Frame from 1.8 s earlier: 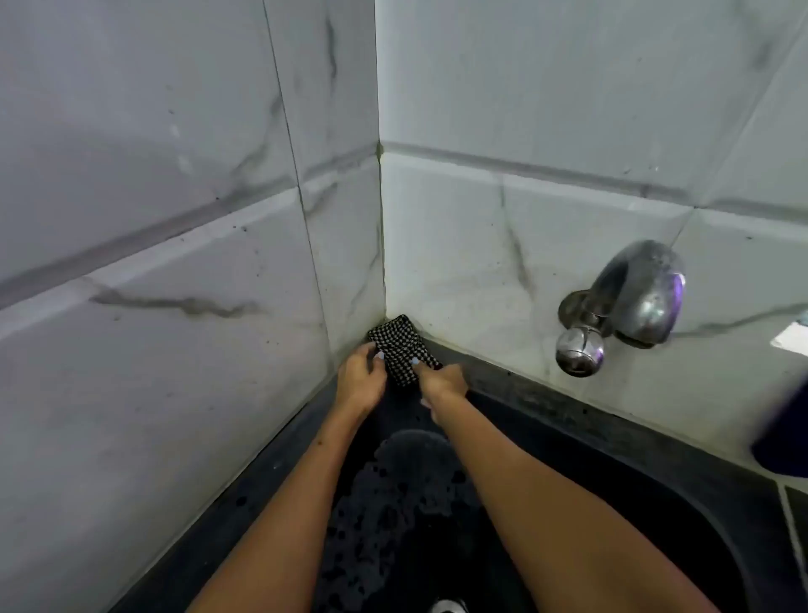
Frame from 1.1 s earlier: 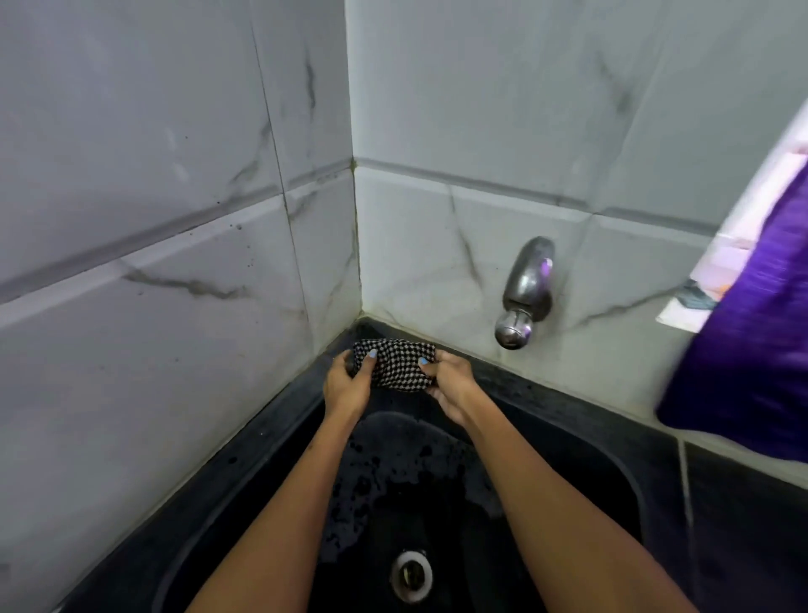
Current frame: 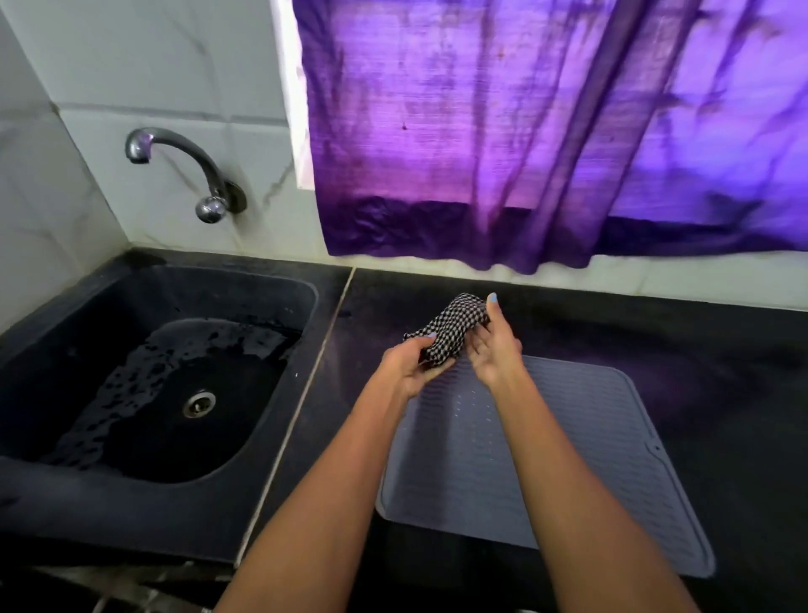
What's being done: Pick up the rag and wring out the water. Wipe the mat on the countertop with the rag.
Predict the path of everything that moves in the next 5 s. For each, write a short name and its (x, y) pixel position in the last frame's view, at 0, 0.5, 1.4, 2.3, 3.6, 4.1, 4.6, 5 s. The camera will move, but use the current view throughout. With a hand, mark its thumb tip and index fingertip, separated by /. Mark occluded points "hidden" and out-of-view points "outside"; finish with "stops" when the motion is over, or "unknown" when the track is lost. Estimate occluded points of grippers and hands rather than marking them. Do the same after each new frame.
black and white checkered rag: (451, 327) (456, 345) (423, 369) (469, 355) (507, 357) (510, 365) (537, 360) (546, 358)
left hand: (435, 342)/(441, 344) (468, 365)/(452, 358) (402, 391)/(399, 362) (402, 397)/(405, 365) (404, 389)/(403, 357) stops
right hand: (479, 300)/(467, 315) (459, 338)/(443, 349) (431, 396)/(430, 354) (470, 352)/(470, 345) (509, 359)/(509, 344) (513, 388)/(519, 350) (540, 380)/(560, 347) (550, 367)/(555, 350)

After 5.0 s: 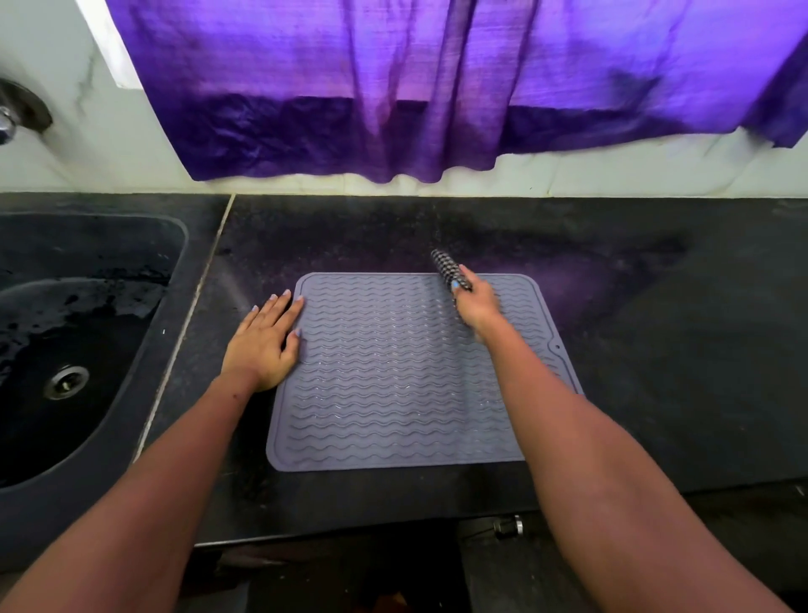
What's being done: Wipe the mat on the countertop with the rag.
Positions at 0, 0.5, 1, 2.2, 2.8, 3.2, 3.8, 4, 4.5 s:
black and white checkered rag: (451, 273) (476, 282) (501, 297) (536, 320) (516, 341) (529, 358) (549, 358) (533, 374) (471, 359)
left hand: (297, 330)/(297, 296) (296, 331)/(296, 296) (295, 330)/(297, 296) (294, 338)/(296, 302) (291, 365)/(293, 325) (289, 375)/(288, 334) (282, 369)/(274, 334) stops
right hand: (455, 282)/(460, 263) (477, 302)/(487, 272) (501, 315)/(512, 288) (533, 329)/(541, 311) (519, 365)/(530, 331) (535, 395)/(549, 349) (554, 387)/(572, 354) (524, 404)/(552, 366) (461, 387)/(494, 353)

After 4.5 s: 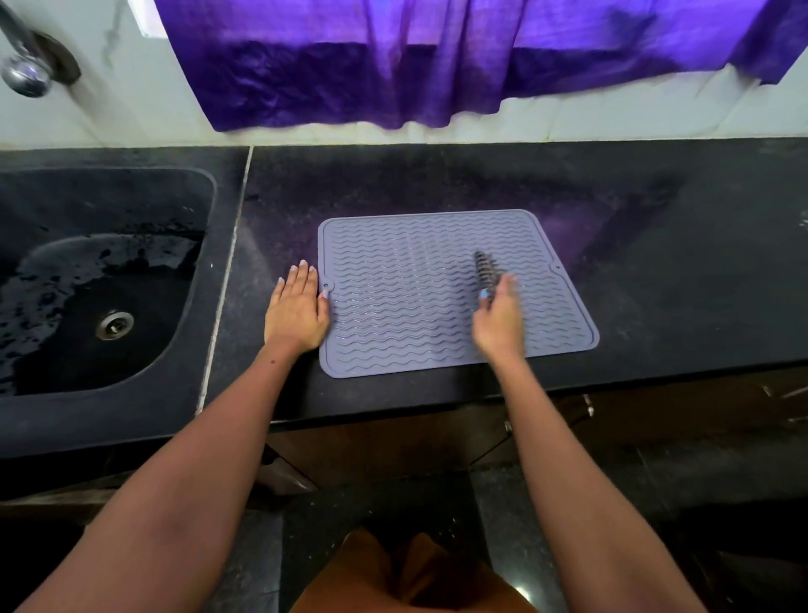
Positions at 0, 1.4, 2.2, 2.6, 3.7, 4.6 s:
black and white checkered rag: (487, 276) (380, 286) (338, 306) (345, 293) (350, 291) (368, 270)
left hand: (321, 291)/(308, 267) (323, 302)/(310, 276) (316, 315)/(311, 283) (312, 311)/(299, 280) (321, 323)/(310, 287) (320, 285)/(305, 258)
right hand: (479, 299)/(507, 270) (385, 312)/(404, 273) (346, 341)/(355, 290) (353, 303)/(356, 274) (353, 330)/(358, 279) (381, 293)/(376, 253)

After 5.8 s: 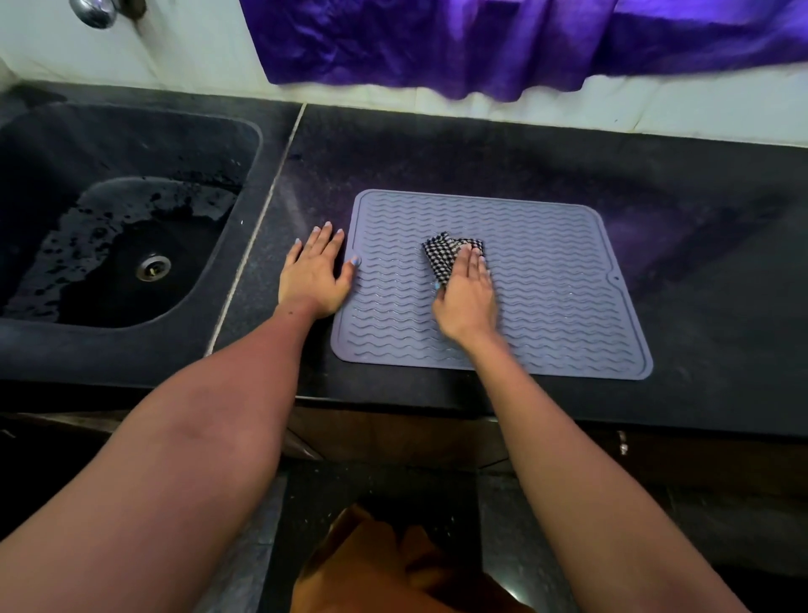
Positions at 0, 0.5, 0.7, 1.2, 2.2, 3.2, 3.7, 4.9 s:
black and white checkered rag: (449, 255) (508, 221) (477, 255) (544, 228) (541, 260) (619, 262) (590, 278) (463, 272)
right hand: (443, 287)/(473, 243) (510, 241)/(528, 217) (471, 288)/(492, 241) (545, 246)/(557, 228) (527, 289)/(550, 246) (629, 265)/(641, 247) (587, 294)/(606, 268) (463, 306)/(485, 254)

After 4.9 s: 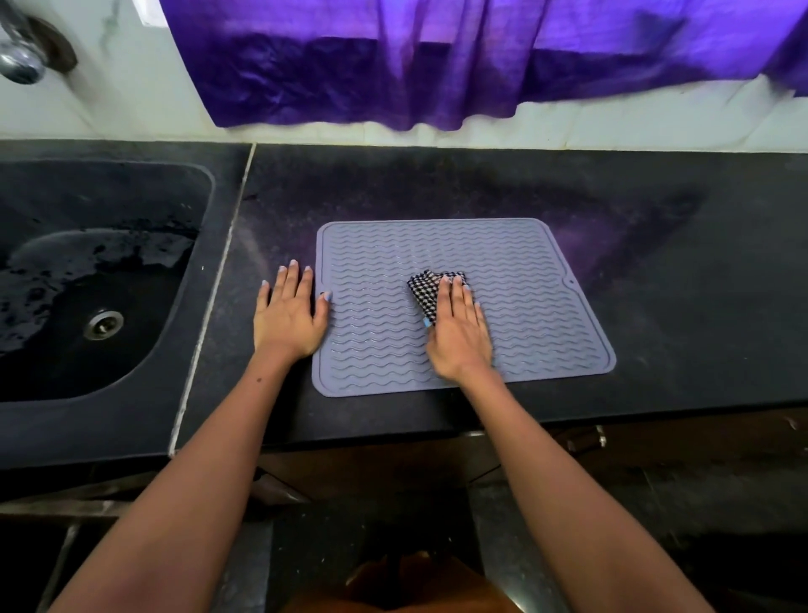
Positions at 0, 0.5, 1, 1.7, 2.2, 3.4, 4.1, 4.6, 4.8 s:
black and white checkered rag: (433, 293) (388, 297) (411, 282) (369, 290) (331, 313) (363, 252) (398, 235) (424, 244) (441, 238)
left hand: (323, 292)/(303, 265) (322, 292)/(302, 265) (317, 296)/(304, 266) (308, 294)/(304, 268) (303, 295)/(301, 269) (327, 275)/(311, 247) stops
right hand: (437, 326)/(452, 275) (394, 322)/(410, 274) (411, 279)/(418, 259) (367, 286)/(375, 265) (328, 335)/(338, 296) (368, 268)/(373, 238) (400, 229)/(397, 215) (422, 273)/(424, 229) (441, 231)/(440, 216)

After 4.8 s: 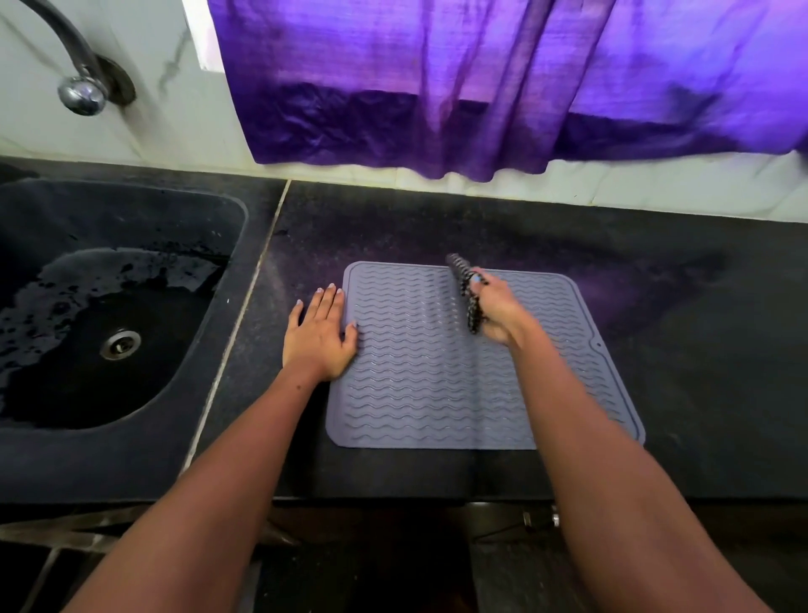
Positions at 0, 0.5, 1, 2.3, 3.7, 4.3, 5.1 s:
black and white checkered rag: (467, 288) (457, 292) (520, 309) (593, 332) (460, 320) (423, 314) (359, 379)
left hand: (352, 321)/(337, 288) (352, 322)/(337, 289) (352, 323)/(335, 289) (352, 324)/(338, 290) (346, 333)/(335, 301) (344, 337)/(334, 303) (332, 333)/(333, 304)
right hand: (468, 282)/(468, 266) (453, 315)/(468, 277) (521, 333)/(540, 296) (590, 355)/(614, 331) (458, 352)/(487, 304) (424, 335)/(439, 303) (371, 406)/(353, 357)

